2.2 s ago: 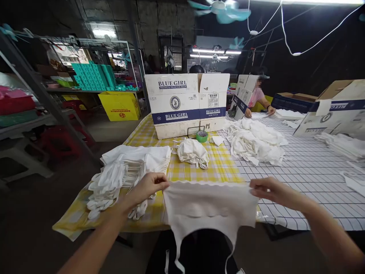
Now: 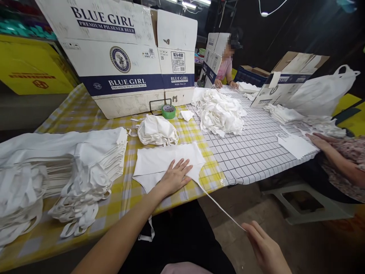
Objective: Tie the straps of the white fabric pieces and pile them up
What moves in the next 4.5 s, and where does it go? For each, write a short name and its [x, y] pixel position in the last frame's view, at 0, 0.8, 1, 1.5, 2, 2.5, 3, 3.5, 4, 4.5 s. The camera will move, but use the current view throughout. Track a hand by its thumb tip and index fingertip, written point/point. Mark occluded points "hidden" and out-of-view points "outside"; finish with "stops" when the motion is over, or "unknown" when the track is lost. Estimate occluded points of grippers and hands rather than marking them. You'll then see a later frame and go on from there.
left hand: [190, 178]/[193, 166] [206, 178]/[207, 176] [199, 172]/[200, 180] [193, 171]/[195, 179] [185, 165]/[185, 167] [186, 161]/[187, 164] [188, 162]/[184, 164] [186, 162]/[186, 164] [182, 168]/[185, 168] [157, 175]/[162, 161]
right hand: [249, 234]/[241, 227] [216, 172]/[215, 178] [197, 169]/[199, 174] [197, 173]/[192, 172] [192, 161]/[190, 164] [188, 159]/[186, 160] [188, 160]/[185, 161] [193, 163]/[188, 166] [194, 163]/[188, 163] [200, 216]/[199, 211]

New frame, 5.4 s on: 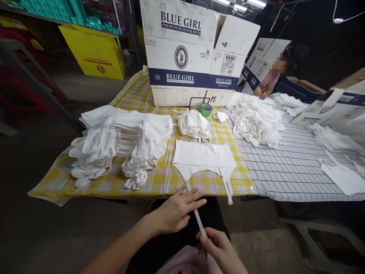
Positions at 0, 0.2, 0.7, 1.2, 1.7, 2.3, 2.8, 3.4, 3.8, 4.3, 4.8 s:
left hand: [187, 213]/[208, 200] [200, 226]/[209, 222] [196, 221]/[209, 212] [208, 203]/[212, 213] [204, 199]/[212, 213] [193, 164]/[193, 164] [196, 159]/[196, 162] [196, 157]/[195, 160] [196, 157]/[195, 161] [195, 159]/[196, 161] [182, 156]/[191, 151]
right hand: [201, 234]/[197, 242] [208, 235]/[206, 244] [216, 223]/[217, 226] [218, 193]/[215, 186] [207, 192]/[200, 193] [206, 164]/[205, 168] [206, 164]/[202, 162] [205, 161]/[200, 159] [203, 160]/[198, 159] [200, 158]/[197, 159] [208, 190]/[200, 178]

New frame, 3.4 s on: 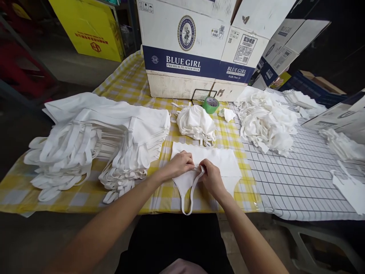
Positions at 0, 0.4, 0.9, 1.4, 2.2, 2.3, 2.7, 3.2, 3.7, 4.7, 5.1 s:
left hand: [195, 167]/[194, 170] [196, 167]/[194, 171] [195, 169]/[195, 171] [179, 164]/[190, 158] [181, 146]/[174, 144] [181, 146]/[175, 145] [185, 163]/[190, 160] [196, 180]/[197, 183] [199, 178]/[195, 181] [199, 176]/[194, 180] [197, 182]/[197, 182]
right hand: [207, 171]/[201, 169] [203, 171]/[198, 169] [201, 171]/[197, 171] [209, 224]/[200, 202] [235, 155]/[238, 156] [236, 155]/[239, 156] [242, 164]/[241, 164] [193, 197]/[198, 192] [200, 184]/[201, 186] [205, 182]/[202, 189] [204, 186]/[201, 186]

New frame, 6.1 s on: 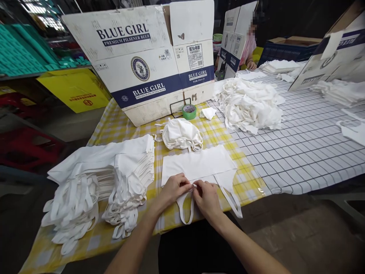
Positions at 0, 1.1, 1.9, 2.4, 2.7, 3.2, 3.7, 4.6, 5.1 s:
white camisole top with straps: [199, 167] [198, 167] [198, 168] [195, 169] [196, 169] [197, 173] [200, 164] [205, 184] [213, 196]
left hand: [192, 186]/[191, 189] [185, 188]/[190, 189] [170, 169]/[162, 171] [168, 171]/[162, 177] [167, 171]/[160, 174] [166, 174]/[164, 178] [167, 158]/[167, 156] [167, 211]/[173, 210] [163, 215]/[168, 216]
right hand: [196, 187]/[194, 187] [193, 197]/[192, 199] [226, 157]/[229, 160] [221, 158]/[226, 157] [220, 157]/[223, 157] [224, 157]/[227, 160] [224, 146]/[222, 146] [247, 181]/[243, 183] [263, 179]/[257, 176]

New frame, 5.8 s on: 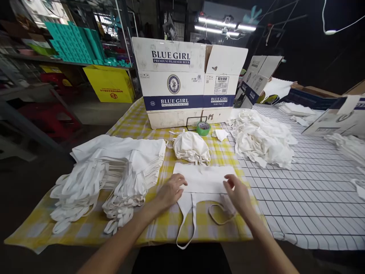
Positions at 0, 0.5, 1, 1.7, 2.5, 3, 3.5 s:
left hand: [180, 189]/[188, 185] [190, 199]/[197, 197] [197, 193]/[196, 195] [200, 194]/[199, 197] [199, 199]/[199, 200] [198, 197]/[200, 196] [187, 185]/[189, 180]
right hand: [224, 182]/[224, 179] [200, 201]/[198, 202] [207, 196]/[204, 200] [206, 194]/[205, 202] [206, 199]/[203, 202] [198, 220]/[196, 222] [229, 193]/[230, 186]

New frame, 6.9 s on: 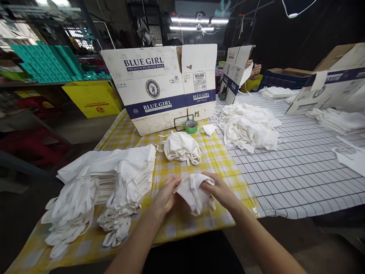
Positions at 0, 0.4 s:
left hand: [181, 177]/[180, 172] [192, 184]/[195, 176]
right hand: [199, 184]/[197, 186] [199, 178]/[195, 178]

